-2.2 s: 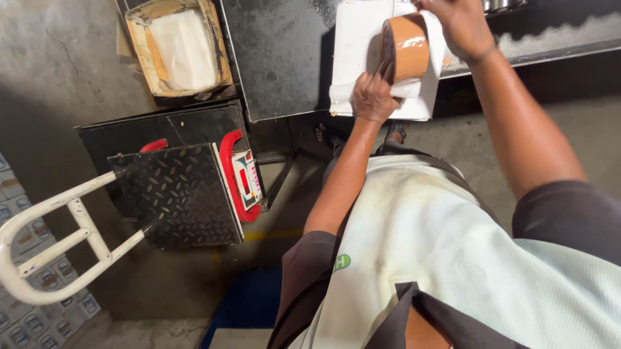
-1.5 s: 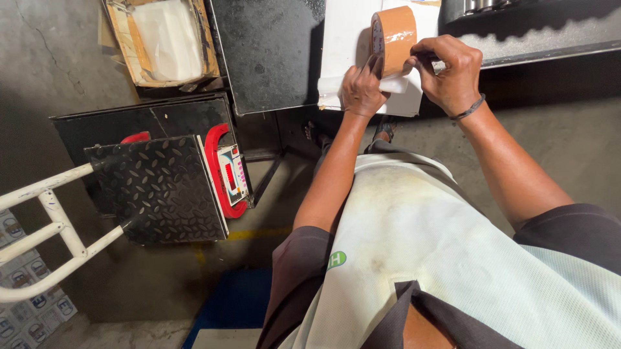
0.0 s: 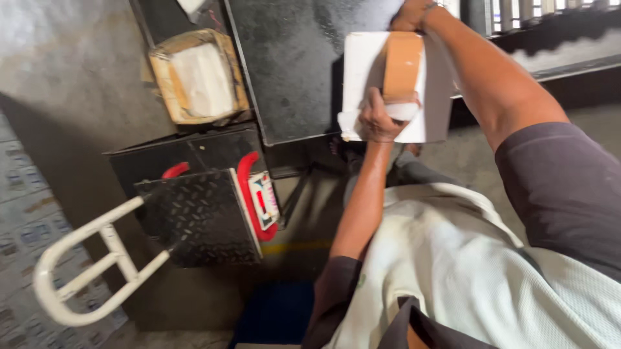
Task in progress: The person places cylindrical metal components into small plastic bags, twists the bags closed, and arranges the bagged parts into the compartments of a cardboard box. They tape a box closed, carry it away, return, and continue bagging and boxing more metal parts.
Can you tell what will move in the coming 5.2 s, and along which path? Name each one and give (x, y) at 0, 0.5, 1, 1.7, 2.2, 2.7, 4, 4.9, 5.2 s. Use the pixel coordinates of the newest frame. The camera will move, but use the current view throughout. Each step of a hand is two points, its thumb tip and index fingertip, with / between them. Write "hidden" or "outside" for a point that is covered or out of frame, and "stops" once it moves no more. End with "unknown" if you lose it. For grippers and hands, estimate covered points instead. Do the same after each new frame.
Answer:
brown packing tape roll: (402, 68) (399, 95) (392, 126) (385, 158) (291, 115) (287, 118) (287, 118) (287, 118) hidden
white cardboard box: (388, 86) (390, 99) (397, 96) (407, 92) (407, 92) (430, 86) (212, 210) (395, 243) (537, 262)
bunch of small white plastic bags: (393, 113) (385, 133) (353, 157) (320, 182) (345, 156) (397, 152) (227, 273) (440, 254) (602, 239)
left hand: (417, 97)/(383, 91) (413, 136)/(389, 121) (389, 133)/(373, 134) (335, 175)/(325, 173) (354, 141)/(352, 142) (405, 129)/(400, 130) (214, 262)/(216, 253) (424, 245)/(419, 235) (583, 251)/(562, 242)

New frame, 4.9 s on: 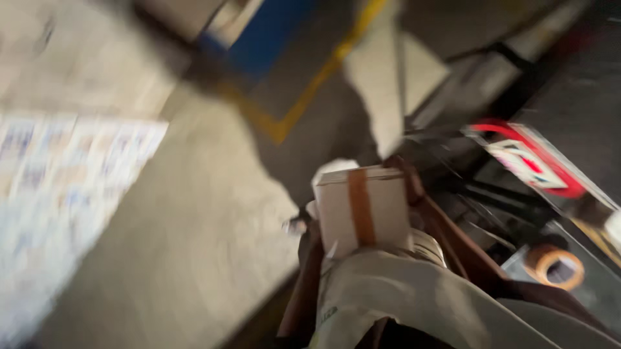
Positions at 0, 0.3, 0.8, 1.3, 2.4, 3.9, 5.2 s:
white cardboard box: (362, 209) (256, 269) (133, 306) (27, 348) outside hidden hidden
bunch of small white plastic bags: (309, 215) (239, 305) (149, 340) outside hidden (83, 307) (318, 221)
left hand: (329, 216)/(333, 212) (238, 292)/(247, 281) (141, 337)/(146, 319) outside outside (93, 318)/(88, 315) (341, 234)/(338, 227)
right hand: (407, 155)/(387, 155) (219, 231)/(216, 238) (74, 299)/(81, 304) outside outside outside (427, 346)/outside

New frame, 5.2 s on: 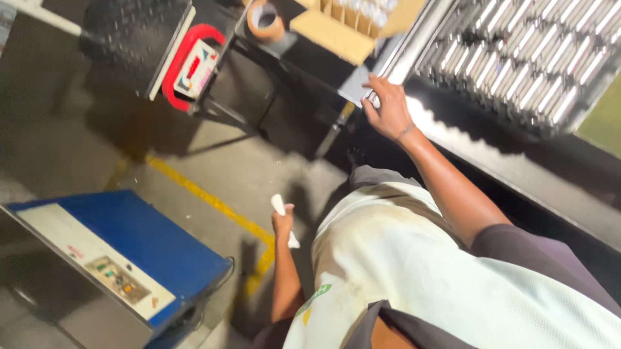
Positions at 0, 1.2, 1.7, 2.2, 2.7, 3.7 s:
bunch of small white plastic bags: (283, 217) (317, 71) (327, 61) (314, 48) (339, 62) (349, 36)
brown cardboard box with dividers and bagged parts: (351, 15) (376, 32) (375, 38) (377, 34) (375, 19) (375, 19)
left hand: (295, 193)/(293, 196) (333, 81)/(324, 45) (332, 66)/(338, 58) (336, 52)/(336, 47) (347, 46)/(358, 49) (362, 38)/(356, 47)
right hand: (364, 101)/(367, 87) (374, 104)/(387, 92) (399, 98)/(405, 74) (382, 89)/(395, 69) (356, 56)/(365, 57) (471, 36)/(466, 56)

